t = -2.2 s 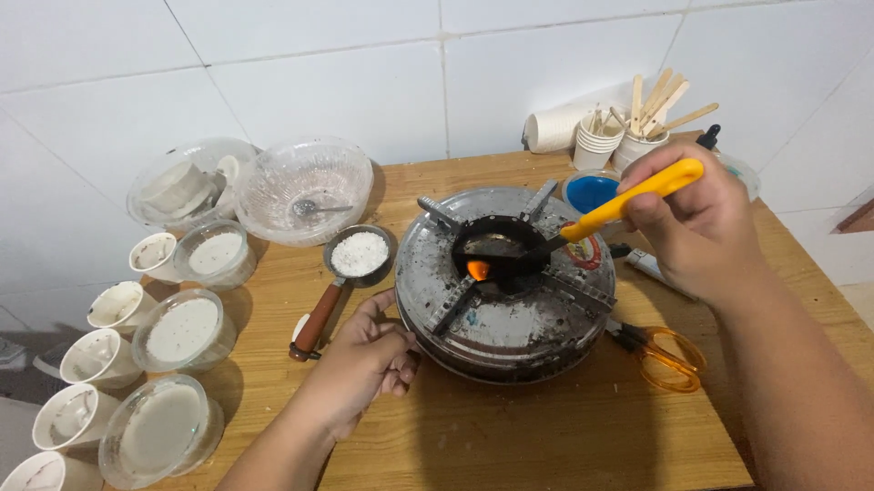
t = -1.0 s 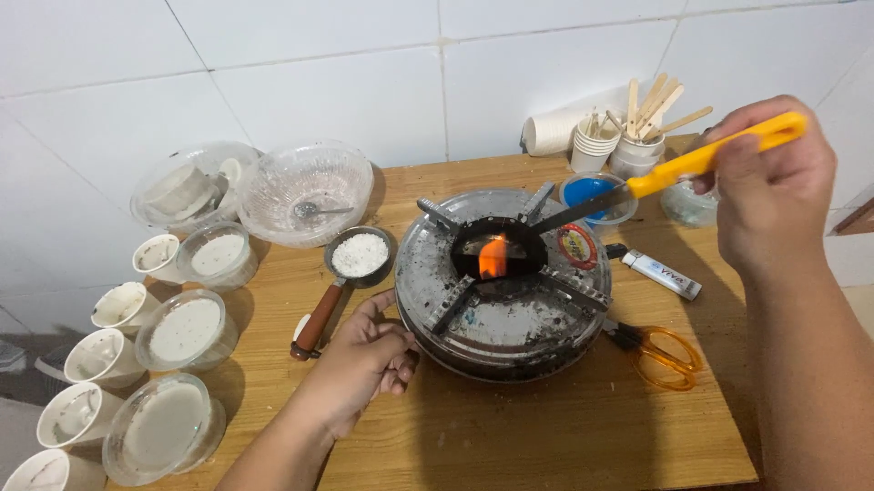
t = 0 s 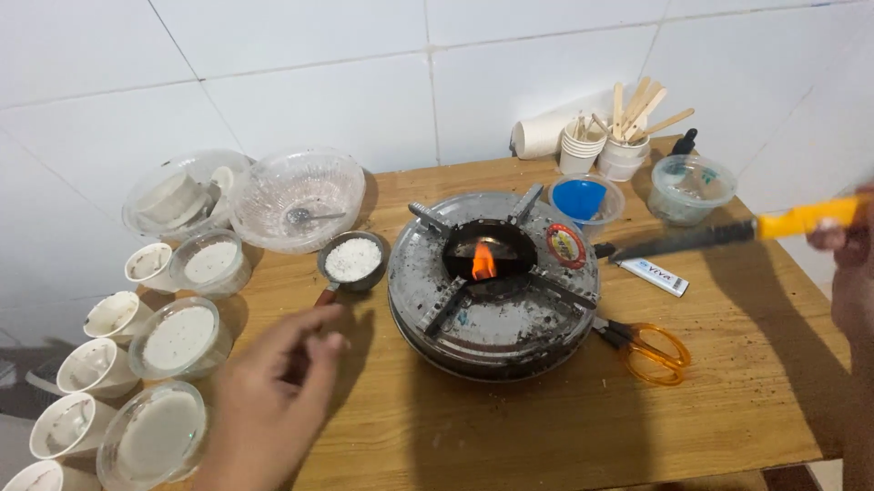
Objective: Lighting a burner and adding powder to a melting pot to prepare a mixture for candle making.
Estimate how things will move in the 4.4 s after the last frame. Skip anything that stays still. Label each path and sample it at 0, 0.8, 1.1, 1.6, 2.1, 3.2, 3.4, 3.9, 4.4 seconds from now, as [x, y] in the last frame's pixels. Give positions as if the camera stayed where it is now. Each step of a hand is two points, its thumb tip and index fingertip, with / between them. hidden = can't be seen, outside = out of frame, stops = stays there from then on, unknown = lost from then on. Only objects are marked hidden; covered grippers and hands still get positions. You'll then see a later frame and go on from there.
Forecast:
yellow-handled knife: [765, 228] [633, 300] stops
small melting pot with wooden handle: [345, 273] [345, 270] [317, 269] [457, 249] [473, 252] [459, 237] stops
left hand: [331, 343]/[342, 318] [318, 330]/[300, 338] [282, 341]/[271, 355] [408, 321]/[393, 300] [440, 316]/[421, 311] [417, 271]/[386, 238] [414, 283]/[380, 238] [425, 283]/[397, 250] [424, 286]/[401, 263]
right hand: [867, 202]/[853, 199] [680, 278]/[675, 277] [634, 215]/[622, 215] [595, 241]/[587, 232] [592, 231]/[588, 228] [589, 237]/[590, 236] [591, 241]/[586, 239] [583, 247]/[581, 246] [611, 205]/[617, 208]

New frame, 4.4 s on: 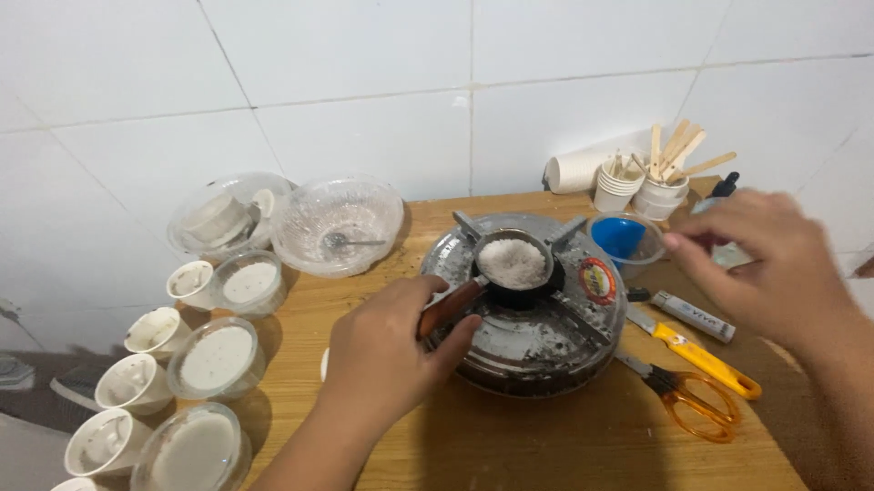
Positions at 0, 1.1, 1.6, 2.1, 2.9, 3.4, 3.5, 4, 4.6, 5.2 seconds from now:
small melting pot with wooden handle: [503, 271] [496, 263] [478, 277] [493, 278] stops
small metal spoon: [351, 241] [327, 238] [348, 114] [552, 273] [530, 269] [527, 274] [521, 284] [535, 273] stops
left hand: [471, 323]/[445, 297] [427, 312]/[415, 319] [442, 322]/[428, 280] [449, 324]/[439, 289] [441, 326]/[456, 295] [439, 326]/[442, 299] [440, 327]/[443, 301] [438, 327]/[444, 303] [442, 328]/[448, 301] [448, 328]/[450, 302]
right hand: [665, 249]/[671, 252] [370, 228]/[364, 226] [408, 92]/[434, 89] [604, 268]/[606, 282] [593, 270]/[566, 280] [590, 271]/[564, 279] [574, 286]/[552, 292] [582, 278]/[563, 284] stops

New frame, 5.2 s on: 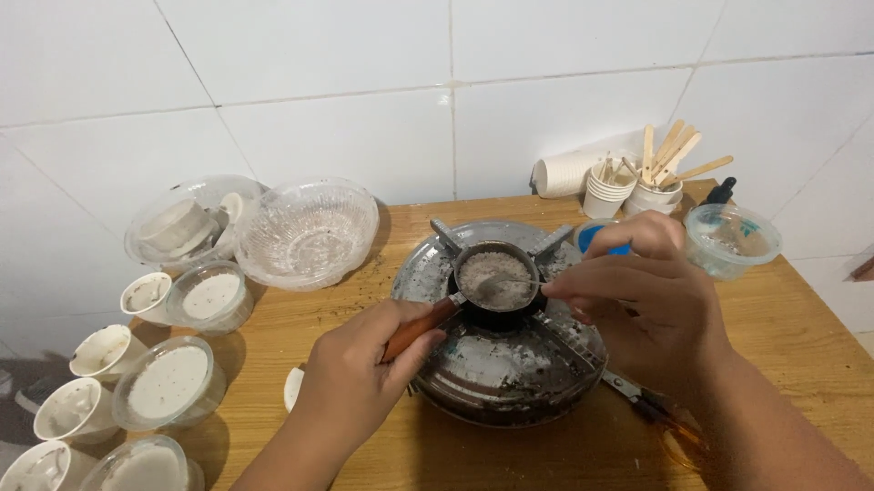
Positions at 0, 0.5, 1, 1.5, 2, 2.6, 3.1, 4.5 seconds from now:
small metal spoon: [518, 282] [521, 272] [525, 276] [526, 289] [524, 298] [517, 288] [523, 299] [514, 310]
left hand: [432, 339]/[434, 311] [432, 339]/[430, 316] [431, 339]/[426, 321] [429, 340]/[426, 323] [432, 342]/[425, 321] [432, 342]/[425, 321] [433, 344]/[421, 332] [435, 346]/[432, 325]
right hand: [572, 283]/[554, 292] [581, 276]/[558, 282] [590, 272]/[566, 285] [581, 278]/[566, 297] [559, 288]/[548, 303] [559, 286]/[542, 297] [552, 301]/[540, 304] [540, 309]/[523, 313]

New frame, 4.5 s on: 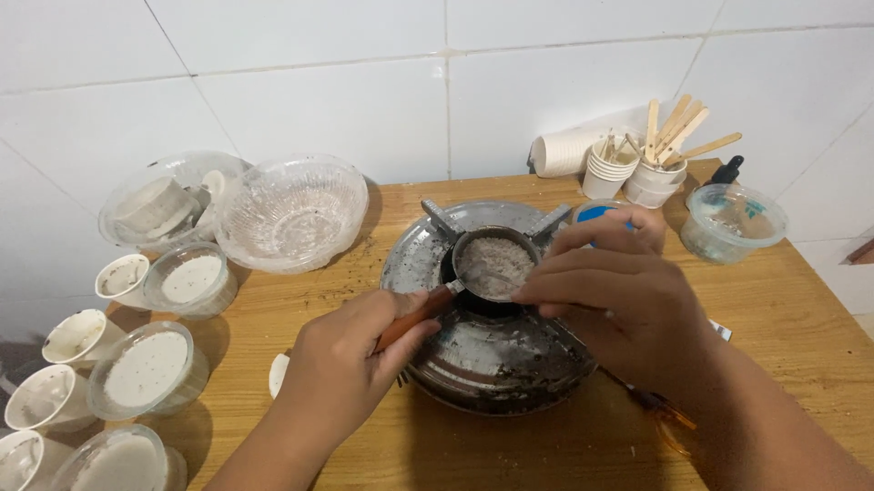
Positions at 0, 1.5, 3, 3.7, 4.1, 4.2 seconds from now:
small metal spoon: [511, 293] [523, 257] [525, 258] [521, 263] [525, 275] [522, 271]
right hand: [539, 292]/[520, 296] [603, 257]/[563, 267] [579, 251]/[561, 267] [573, 259]/[556, 275] [572, 262]/[555, 283] [580, 256]/[557, 276]

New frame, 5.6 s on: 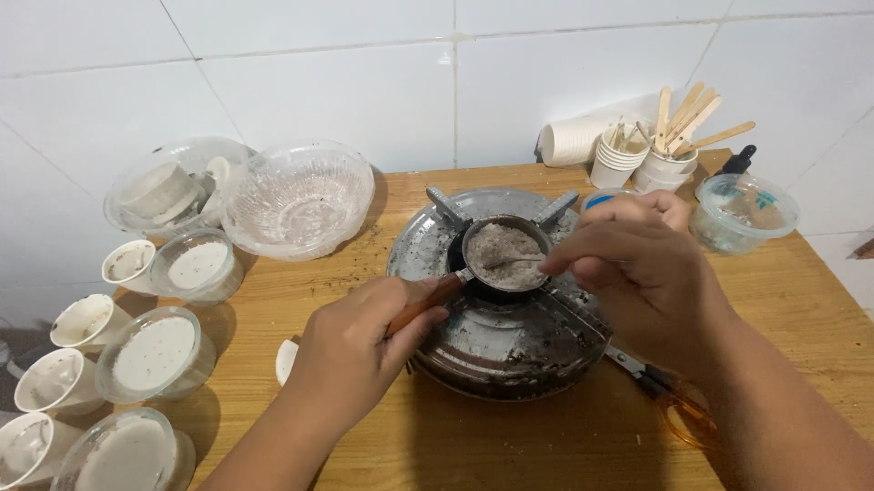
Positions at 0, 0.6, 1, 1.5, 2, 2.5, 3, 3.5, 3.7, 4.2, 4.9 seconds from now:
small metal spoon: [526, 259] [537, 255] [536, 268] [532, 257] [527, 256] [531, 253] [530, 234] [525, 232] [513, 256] [524, 257] [539, 250]
left hand: [433, 314]/[426, 308] [435, 316]/[444, 288] [434, 315]/[441, 293] [435, 316]/[447, 287] [436, 316]/[446, 286] [436, 317]/[448, 287] [436, 315]/[443, 290] [437, 316]/[441, 292] [437, 317]/[444, 289] [437, 315]/[448, 287] [438, 316]/[442, 295]
right hand: [572, 259]/[550, 276] [617, 247]/[579, 267] [602, 241]/[574, 277] [598, 250]/[567, 269] [600, 246]/[569, 267] [591, 258]/[564, 269] [597, 235]/[564, 253] [583, 241]/[555, 248] [562, 270]/[537, 278] [591, 262]/[566, 269] [623, 235]/[597, 254]

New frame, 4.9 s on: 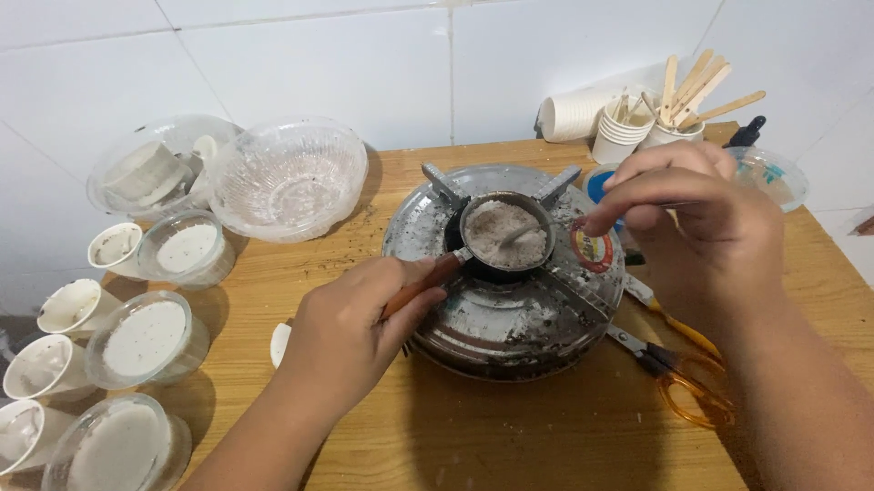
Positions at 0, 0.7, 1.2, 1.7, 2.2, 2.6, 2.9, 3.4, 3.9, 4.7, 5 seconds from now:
small metal spoon: [539, 225] [540, 239] [539, 244] [518, 233] [521, 208] [517, 208] [516, 213] [520, 212] [513, 221] [529, 233] [544, 212]
right hand: [629, 207]/[600, 229] [587, 217]/[578, 245] [597, 208]/[580, 250] [573, 223]/[554, 240] [582, 212]/[554, 227] [575, 227]/[549, 229] [576, 232]/[547, 235] [592, 222]/[568, 229] [570, 226]/[546, 237] [591, 223]/[576, 236] [621, 195]/[602, 221]

